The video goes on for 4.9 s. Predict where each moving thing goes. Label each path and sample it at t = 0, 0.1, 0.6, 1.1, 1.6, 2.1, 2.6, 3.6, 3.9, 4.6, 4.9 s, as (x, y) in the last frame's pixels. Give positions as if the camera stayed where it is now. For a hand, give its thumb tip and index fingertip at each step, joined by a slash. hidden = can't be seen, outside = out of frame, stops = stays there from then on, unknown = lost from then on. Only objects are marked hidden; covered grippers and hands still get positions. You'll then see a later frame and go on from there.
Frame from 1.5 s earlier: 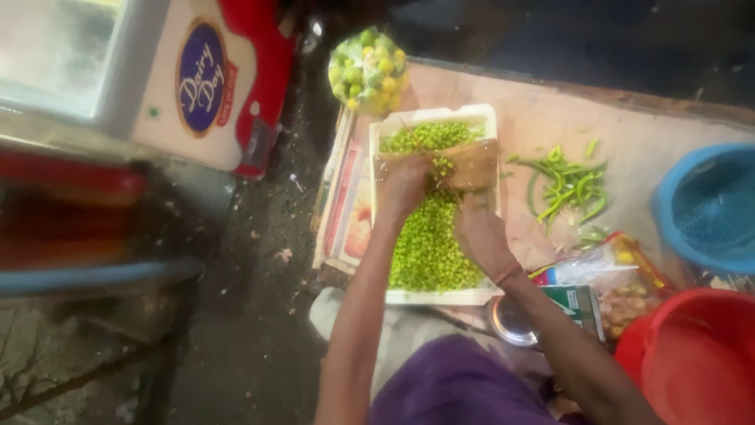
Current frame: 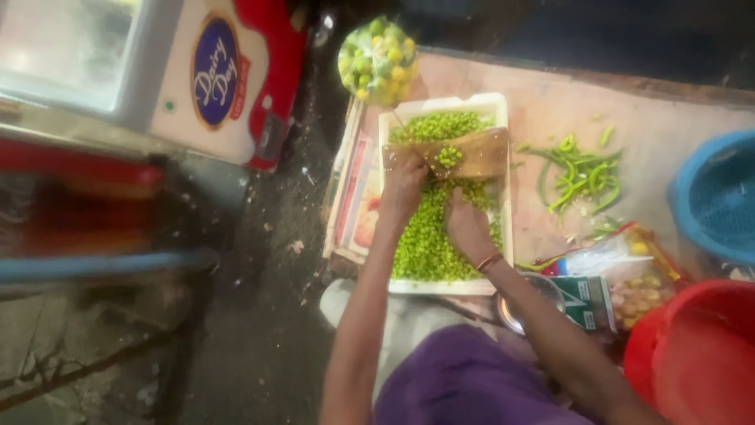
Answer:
long red knife: (425, 157) (426, 162) (445, 161) (435, 163) (437, 169) (427, 160) (426, 161) (423, 171) (431, 163) (424, 158) (432, 169)
left hand: (415, 184)/(426, 173) (422, 180)/(428, 170) (426, 168)/(424, 169) (426, 170)/(429, 171) (423, 174)/(434, 163) (419, 175)/(431, 159) (416, 177)/(425, 169) (405, 175)/(411, 167) (418, 171)/(424, 164) (418, 172)/(425, 166) (415, 174)/(420, 174)
right hand: (451, 211)/(457, 196) (449, 210)/(455, 202) (462, 209)/(474, 203) (454, 212)/(460, 201) (457, 212)/(465, 207) (454, 206)/(464, 185) (449, 203)/(455, 188) (445, 209)/(455, 196) (455, 209)/(464, 200) (450, 203)/(461, 182) (451, 212)/(461, 208)

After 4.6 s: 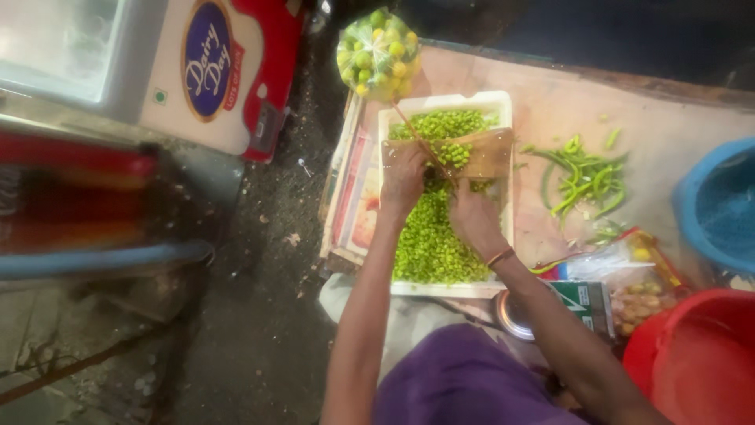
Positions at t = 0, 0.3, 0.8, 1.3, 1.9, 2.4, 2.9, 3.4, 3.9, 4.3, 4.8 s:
long red knife: (427, 150) (435, 163) (427, 152) (436, 164) (439, 164) (434, 163) (437, 168) (470, 183) (527, 166) (614, 121) (583, 120)
left hand: (421, 166)/(428, 159) (418, 167)/(423, 167) (418, 169)/(426, 168) (425, 170)/(429, 169) (421, 167)/(428, 166) (420, 173)/(427, 171) (419, 177)/(426, 164) (432, 182)/(441, 152) (391, 179)/(369, 169) (389, 206)/(375, 197) (388, 215)/(386, 216)
right hand: (453, 197)/(465, 176) (454, 207)/(465, 203) (445, 190)/(452, 182) (455, 211)/(465, 206) (457, 204)/(464, 198) (457, 207)/(463, 196) (459, 206)/(466, 197) (491, 221)/(501, 212) (525, 220)/(535, 218) (583, 179)/(588, 188) (556, 177)/(568, 179)

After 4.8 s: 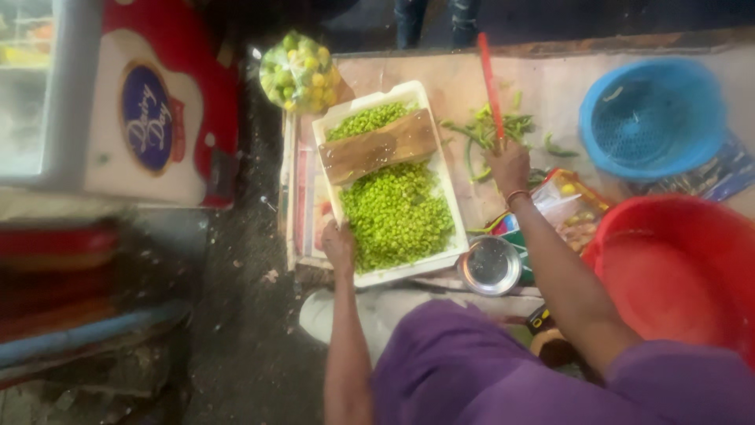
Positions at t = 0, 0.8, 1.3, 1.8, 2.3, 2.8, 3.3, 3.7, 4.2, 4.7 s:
long red knife: (492, 96) (513, 115) (526, 103) (429, 153) (512, 119) (490, 122) (434, 167) (473, 172) (481, 162) (446, 138)
bunch of green chilies: hidden (496, 156) (512, 165) (435, 220) (377, 239) (402, 227) (412, 231) (392, 244) (395, 236) (402, 206)
left hand: (344, 222)/(343, 223) (350, 237)/(341, 236) (347, 231)/(335, 220) (428, 227)/(431, 219) (386, 238)/(378, 231) (403, 222)/(408, 218) (407, 223)/(420, 225) (386, 233)/(394, 232) (395, 227)/(402, 230) (402, 214)/(402, 213)
right hand: (485, 151)/(496, 150) (485, 166)/(506, 169) (502, 155)/(510, 160) (444, 219)/(450, 222) (497, 174)/(508, 175) (476, 191)/(479, 189) (435, 237)/(441, 231) (488, 230)/(493, 222) (483, 223)/(490, 219) (414, 217)/(429, 206)

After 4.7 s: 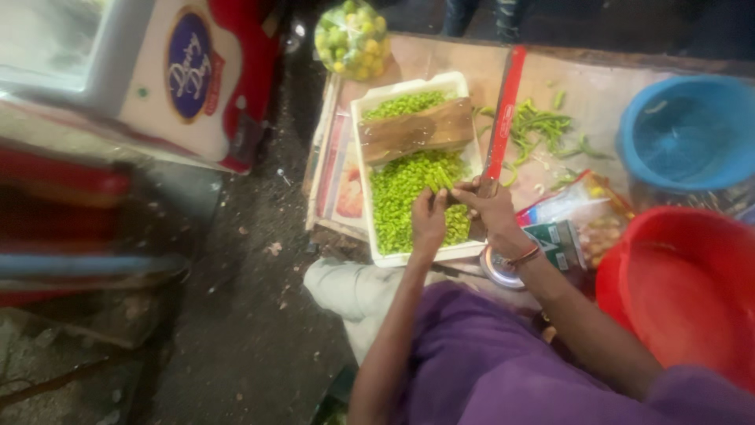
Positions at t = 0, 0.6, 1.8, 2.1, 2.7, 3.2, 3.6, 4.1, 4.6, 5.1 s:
long red knife: (504, 119) (485, 118) (463, 130) (450, 125) (428, 130) (428, 137) (418, 129) (419, 122) (429, 134) (425, 132)
bunch of green chilies: (445, 183) (433, 202) (420, 115) (418, 117) (422, 113) (418, 121) (418, 119) (411, 117) (418, 123) (420, 123)
left hand: (442, 191)/(441, 192) (429, 198)/(434, 204) (421, 128)/(414, 103) (416, 123)/(419, 124) (416, 125)/(422, 123) (414, 129)/(418, 129) (409, 133)/(417, 128) (413, 134)/(405, 125) (407, 138)/(411, 138) (405, 137)/(411, 138)
right hand: (458, 192)/(474, 184) (445, 194)/(456, 188) (457, 181)/(457, 186) (456, 169)/(464, 174) (442, 163)/(450, 159) (444, 168)/(454, 164) (434, 160)/(445, 144) (433, 155)/(443, 151) (443, 161)/(452, 159) (442, 162)/(449, 156)

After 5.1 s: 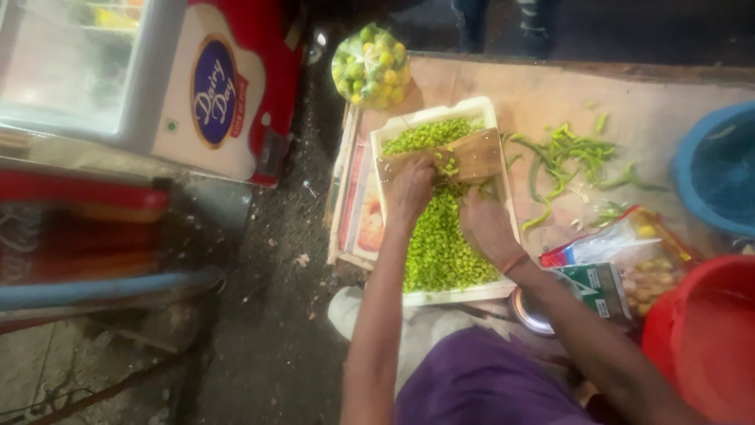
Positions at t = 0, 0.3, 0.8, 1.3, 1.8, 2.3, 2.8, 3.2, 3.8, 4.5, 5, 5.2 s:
long red knife: (446, 172) (435, 159) (428, 156) (426, 159) (431, 170) (432, 175) (427, 172) (430, 178) (424, 180) (422, 181) (414, 169) (417, 175)
left hand: (425, 178)/(431, 178) (425, 176)/(432, 177) (421, 173)/(427, 174) (422, 173)/(427, 175) (418, 176)/(422, 176) (419, 180)/(424, 178) (415, 177)/(422, 174) (411, 178)/(418, 171) (407, 175)/(412, 174) (398, 178)/(407, 173) (402, 177)/(408, 171) (405, 180)/(408, 176)
right hand: (464, 206)/(472, 198) (458, 197)/(465, 186) (459, 200)/(463, 182) (449, 197)/(457, 185) (453, 210)/(461, 199) (451, 213)/(460, 207) (449, 211)/(459, 207) (451, 213)/(461, 204) (443, 213)/(453, 203) (445, 215)/(455, 204) (440, 196)/(447, 190) (444, 211)/(454, 204)

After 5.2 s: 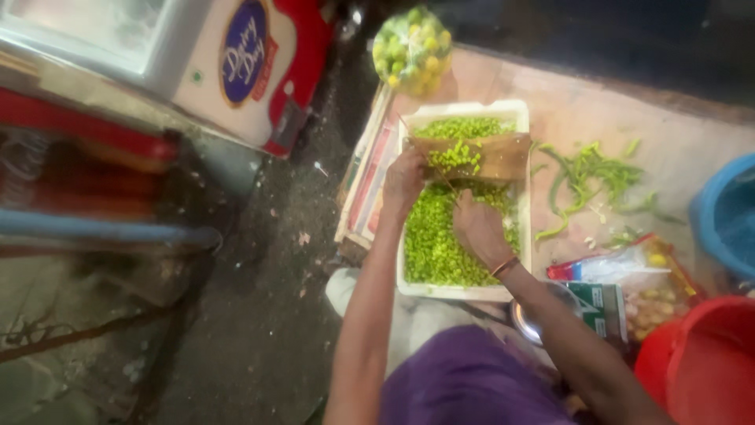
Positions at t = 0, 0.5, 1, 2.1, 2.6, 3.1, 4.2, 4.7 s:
long red knife: (434, 166) (446, 166) (475, 183) (648, 107) (616, 138) (512, 145) (470, 141) (495, 154)
left hand: (422, 169)/(425, 166) (423, 163)/(423, 143) (440, 179)/(452, 164) (416, 182)/(399, 171) (448, 191)/(430, 157) (437, 168)/(416, 141) (456, 185)/(460, 188) (456, 168)/(446, 161)
right hand: (456, 207)/(466, 201) (465, 204)/(474, 197) (500, 228)/(510, 222) (602, 174)/(613, 177) (584, 196)/(592, 210) (490, 205)/(502, 207) (458, 198)/(458, 198) (471, 205)/(477, 205)

